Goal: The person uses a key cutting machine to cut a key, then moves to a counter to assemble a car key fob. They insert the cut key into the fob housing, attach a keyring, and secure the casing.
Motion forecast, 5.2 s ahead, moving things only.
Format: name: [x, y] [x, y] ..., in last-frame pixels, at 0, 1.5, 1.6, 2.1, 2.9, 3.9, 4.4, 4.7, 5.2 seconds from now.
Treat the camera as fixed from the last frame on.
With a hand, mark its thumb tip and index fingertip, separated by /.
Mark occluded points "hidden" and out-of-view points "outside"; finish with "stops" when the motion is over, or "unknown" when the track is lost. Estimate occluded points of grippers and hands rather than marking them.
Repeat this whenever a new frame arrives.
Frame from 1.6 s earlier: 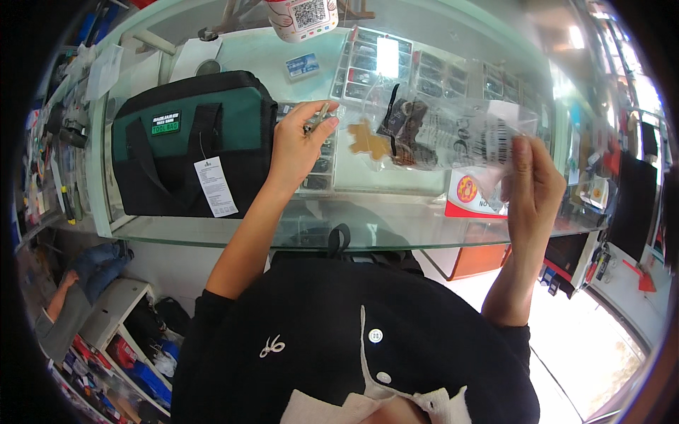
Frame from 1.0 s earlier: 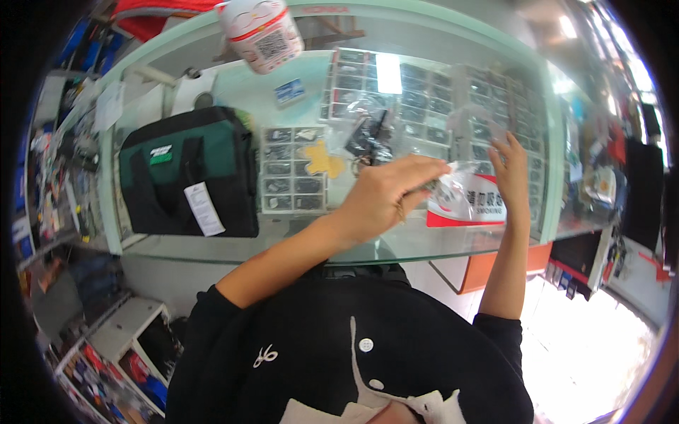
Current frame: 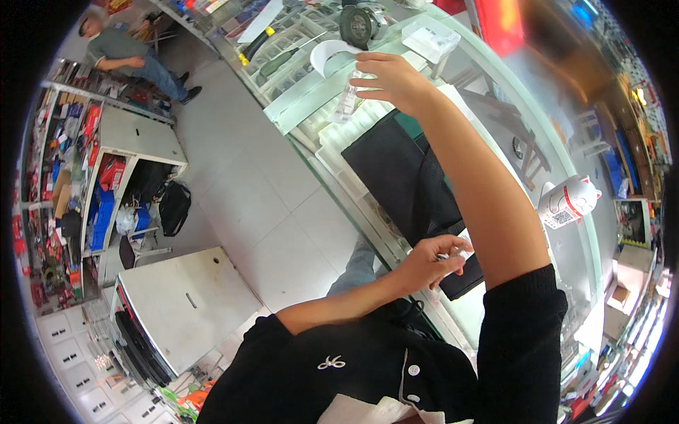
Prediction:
keychain with brown strap and yellow bear: [515, 308] [515, 308] [515, 308] [515, 308] [515, 308] [517, 298] [550, 307] [574, 298] [553, 294]
metal key blade with silver head: [450, 254] [521, 297] [521, 298] [517, 310] [499, 337] [494, 329] [496, 328] [497, 328] [494, 312]
metal key blade with silver and black head: hidden hidden hidden hidden [505, 336] [502, 326] [504, 326] [504, 324] [501, 307]
left hand: [461, 260]/[470, 251] [524, 306]/[529, 296] [524, 307]/[528, 298] [520, 320]/[526, 307] [503, 342]/[504, 334] [497, 335]/[501, 327] [499, 334]/[502, 326] [499, 334]/[503, 324] [494, 318]/[500, 305]
right hand: [362, 60]/[357, 60] [565, 354]/[567, 338] [566, 355]/[567, 340] [561, 371]/[562, 365] [518, 327]/[542, 311] [530, 322]/[535, 315] [555, 331]/[557, 323] [574, 324]/[576, 316] [553, 316]/[563, 310]

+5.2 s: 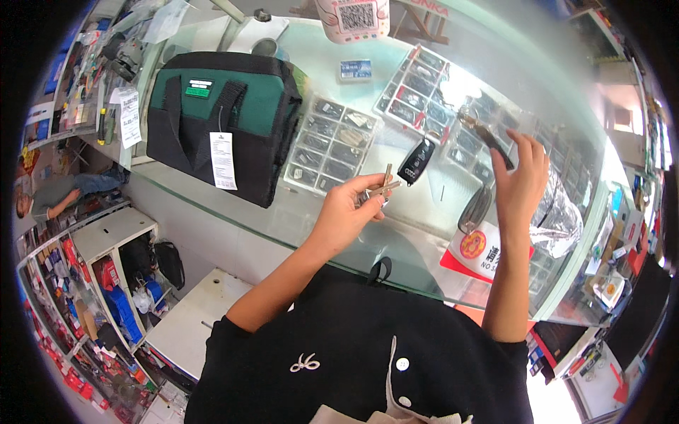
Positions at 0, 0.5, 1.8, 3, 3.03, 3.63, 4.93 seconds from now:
black Audi key fob: [416, 160] [399, 153] [377, 130] [377, 130] [377, 130] [377, 130] [431, 196]
metal key blade with silver head: [378, 192] [364, 193] [410, 195] [392, 190] [391, 190] hidden [477, 212]
metal key blade with silver and black head: [385, 180] [369, 185] [416, 194] [432, 211] [431, 211] [402, 213] [437, 194]
left hand: [380, 200]/[385, 178] [366, 200]/[373, 178] [397, 205]/[407, 182] [373, 197]/[382, 174] [374, 198]/[383, 174] [387, 192]/[391, 159] [417, 201]/[446, 170]
right hand: [493, 154]/[504, 136] [406, 165]/[404, 142] [415, 211]/[413, 204] [432, 225]/[431, 217] [430, 226]/[431, 217] [406, 228]/[411, 206] [473, 224]/[494, 206]

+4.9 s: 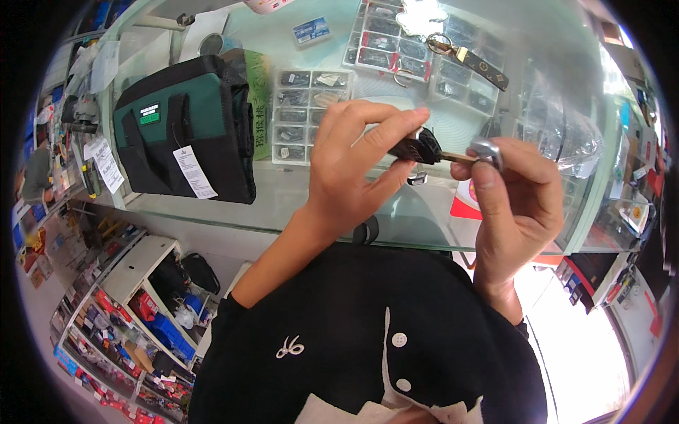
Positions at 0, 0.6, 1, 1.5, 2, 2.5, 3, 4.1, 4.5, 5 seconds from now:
black Audi key fob: [414, 146] [430, 189] [437, 189] [442, 187] [438, 186] [420, 173] [440, 183] [429, 199] [338, 140] [357, 127]
metal key blade with silver head: [471, 157] [464, 190] [466, 187] [468, 184] [463, 183] [456, 185] [471, 192] [451, 200] hidden hidden
left hand: [400, 155]/[420, 113] [433, 207]/[451, 158] [436, 204]/[453, 156] [436, 206]/[457, 155] [439, 204]/[455, 156] [431, 183]/[442, 143] [430, 199]/[453, 159] [451, 223]/[452, 189] [356, 135]/[369, 130] [370, 120]/[366, 100]
right hand: [469, 174]/[491, 147] [471, 187]/[469, 183] [472, 185]/[471, 184] [479, 175]/[470, 180] [476, 173]/[467, 178] [466, 191]/[465, 177] [454, 212]/[472, 180] [440, 236]/[452, 184] [514, 178]/[529, 150] [473, 158]/[506, 129]

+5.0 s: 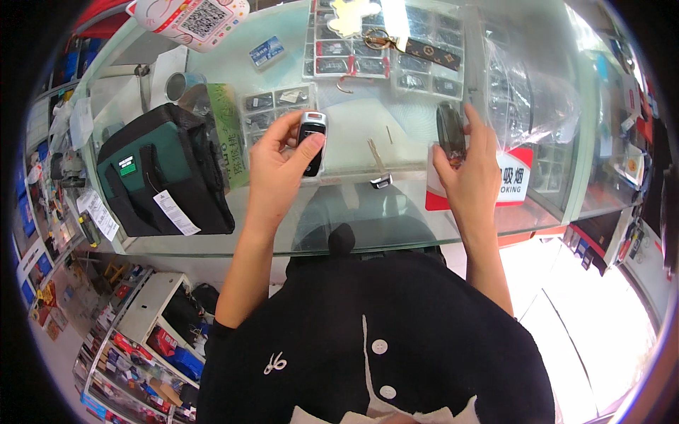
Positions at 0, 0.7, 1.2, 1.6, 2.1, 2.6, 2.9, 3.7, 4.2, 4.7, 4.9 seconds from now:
black Audi key fob: [311, 143] [336, 123] [340, 122] [364, 122] [393, 119] [396, 178] [429, 173] [357, 111] [402, 156] [433, 165] [449, 150]
smoky translucent fob case half: [451, 132] [443, 131] [442, 138] [447, 129] [426, 155] [440, 185] [451, 180] [466, 164] [464, 156] [417, 161] [422, 166]
smoky translucent fob case half: hidden hidden [464, 123] [460, 163] [462, 195] [482, 222] [499, 211] [521, 202] [498, 202] [493, 203] [504, 198]
left hand: [321, 134]/[315, 114] [312, 107]/[319, 93] [306, 106]/[314, 89] [341, 108]/[339, 92] [376, 141]/[360, 101] [366, 195]/[376, 169] [390, 188]/[409, 168] [367, 145]/[349, 74] [386, 198]/[398, 92] [404, 179]/[455, 134] [435, 170]/[476, 114]
right hand: [439, 148]/[468, 110] [445, 156]/[450, 112] [443, 164]/[448, 116] [444, 157]/[463, 148] [436, 181]/[455, 174] [449, 205]/[474, 193] [452, 199]/[485, 185] [476, 179]/[509, 169] [449, 181]/[482, 172] [442, 183]/[473, 178] [455, 168]/[486, 173]

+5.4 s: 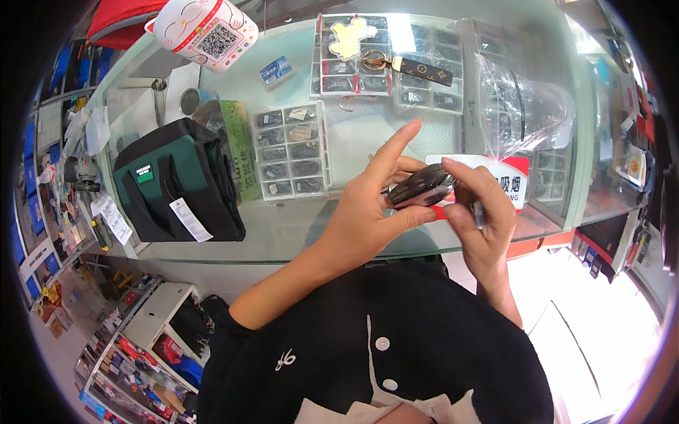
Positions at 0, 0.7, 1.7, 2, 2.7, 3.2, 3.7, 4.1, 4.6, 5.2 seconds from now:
black Audi key fob: [421, 191] [439, 183] [417, 185] [418, 190] [418, 191] [417, 157] [420, 161] [425, 159] [439, 161] [428, 173]
smoky translucent fob case half: [418, 182] [420, 163] [416, 173] [416, 179] [416, 178] [408, 149] [399, 139] [409, 150] [408, 163] [418, 164]
smoky translucent fob case half: [478, 212] [493, 217] [496, 193] [501, 188] [495, 192] [448, 189] [440, 184] [452, 184] [472, 177] [480, 184]
left hand: [432, 210]/[424, 140] [420, 189]/[423, 142] [419, 198]/[420, 157] [423, 206]/[429, 168] [416, 174]/[436, 172] [385, 148]/[425, 131] [376, 134]/[422, 119] [393, 143]/[429, 130] [386, 124]/[441, 130] [442, 182]/[442, 151]
right hand: [447, 198]/[451, 167] [439, 195]/[464, 179] [451, 185]/[445, 168] [453, 191]/[445, 170] [447, 188]/[446, 170] [399, 192]/[429, 142] [415, 186]/[436, 126] [419, 187]/[436, 150] [418, 174]/[455, 125] [451, 184]/[454, 142]

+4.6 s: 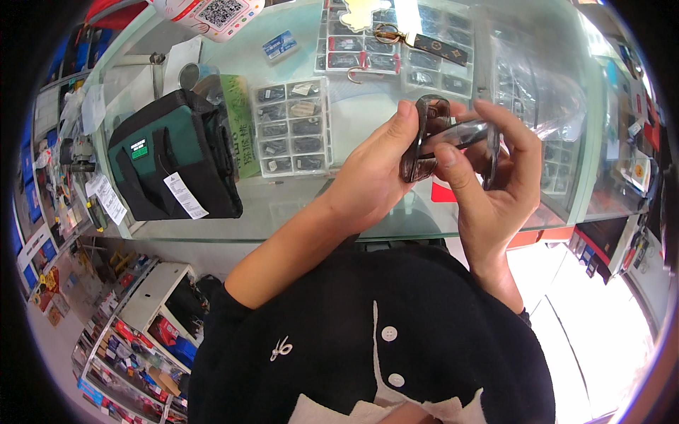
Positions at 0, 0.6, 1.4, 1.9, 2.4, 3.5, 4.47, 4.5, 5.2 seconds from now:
black Audi key fob: [456, 137] [445, 149] [411, 184] [408, 180] [261, 153] [304, 108] [355, 121] [355, 123] [371, 136]
smoky translucent fob case half: [422, 138] [435, 138] [409, 178] [402, 180] [260, 148] [304, 103] [354, 113] [354, 116] [372, 130]
smoky translucent fob case half: [491, 156] [497, 165] [453, 192] [443, 177] [265, 157] [305, 112] [357, 129] [357, 130] [372, 143]
small metal screw pin: hidden hidden [397, 126] [397, 126] [397, 126] [399, 120] [368, 117] [367, 118] [384, 136]
left hand: [402, 94]/[458, 107] [462, 158]/[458, 128] [434, 192]/[422, 175] [422, 203]/[399, 176] [260, 139]/[271, 132] [323, 106]/[313, 88] [379, 137]/[363, 100] [378, 139]/[364, 103] [380, 145]/[377, 118]
right hand: [435, 148]/[475, 101] [467, 163]/[472, 119] [438, 196]/[441, 176] [420, 192]/[431, 176] [448, 128]/[454, 95] [406, 130]/[414, 121] [389, 121]/[395, 114] [387, 123]/[393, 117] [411, 130]/[410, 120]

